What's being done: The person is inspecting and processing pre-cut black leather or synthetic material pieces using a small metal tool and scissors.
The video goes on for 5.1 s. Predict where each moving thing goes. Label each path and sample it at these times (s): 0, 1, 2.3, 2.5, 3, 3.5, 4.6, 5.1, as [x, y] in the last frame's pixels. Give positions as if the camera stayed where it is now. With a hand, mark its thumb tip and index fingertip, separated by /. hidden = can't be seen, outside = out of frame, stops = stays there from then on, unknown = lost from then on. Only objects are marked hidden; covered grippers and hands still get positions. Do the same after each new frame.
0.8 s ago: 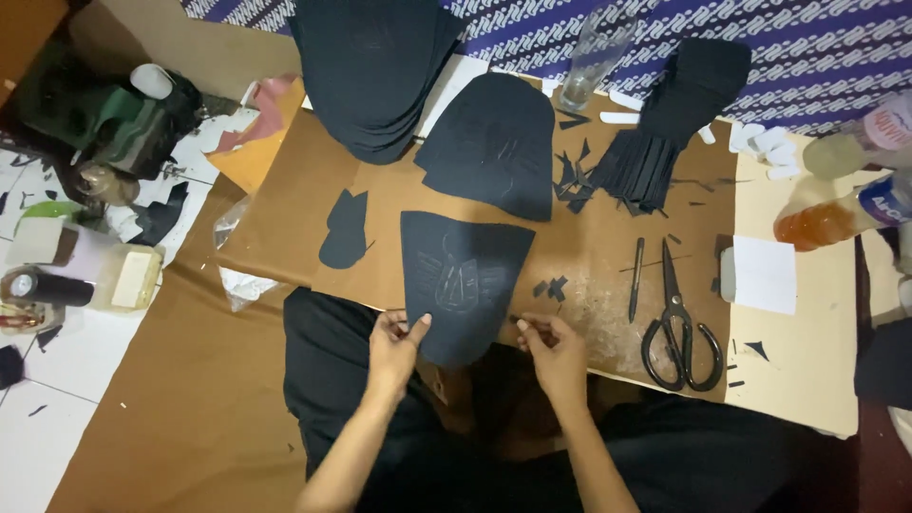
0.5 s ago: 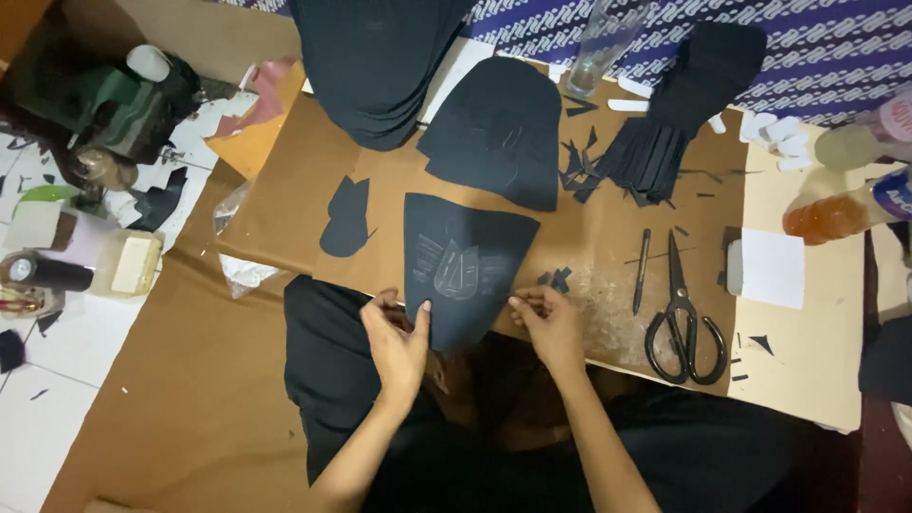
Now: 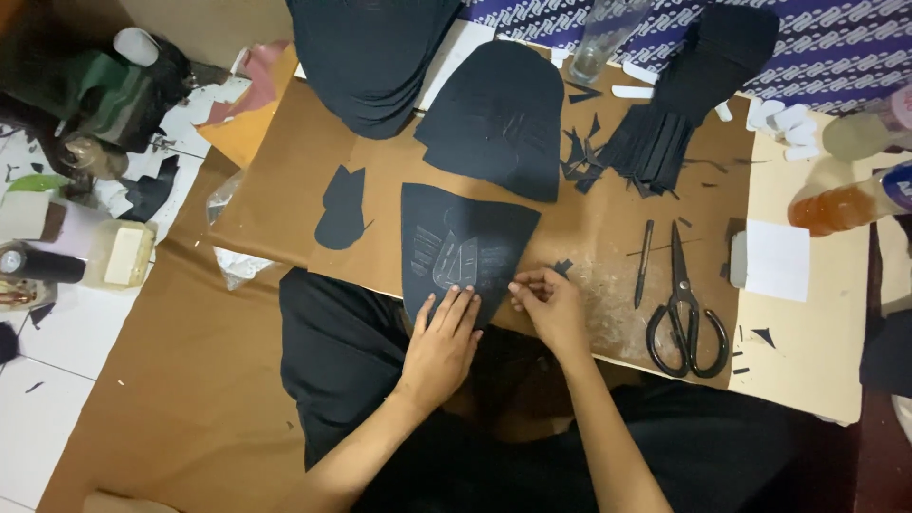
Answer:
small black strip: [512, 288] [487, 283] stops
left hand: [480, 332]/[480, 297] [473, 328]/[477, 299] [480, 323]/[483, 289] [476, 318]/[480, 289] [463, 316]/[473, 303] stops
right hand: [511, 288]/[514, 279] [496, 287]/[494, 281] stops

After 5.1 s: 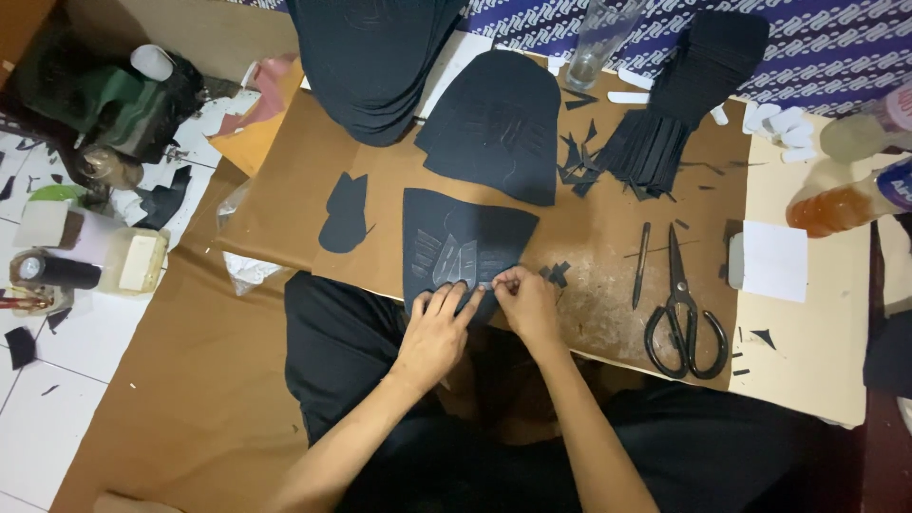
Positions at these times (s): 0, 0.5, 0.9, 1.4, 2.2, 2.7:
left hand: [462, 324]/[483, 289] [459, 328]/[474, 294] [467, 325]/[482, 287] [469, 317]/[482, 287] [463, 328]/[475, 290] [494, 310]/[491, 307]
right hand: [498, 286]/[497, 283] [498, 287]/[497, 283] [491, 282]/[502, 283] [498, 285]/[511, 286] [547, 275]/[546, 267] [494, 310]/[500, 293]

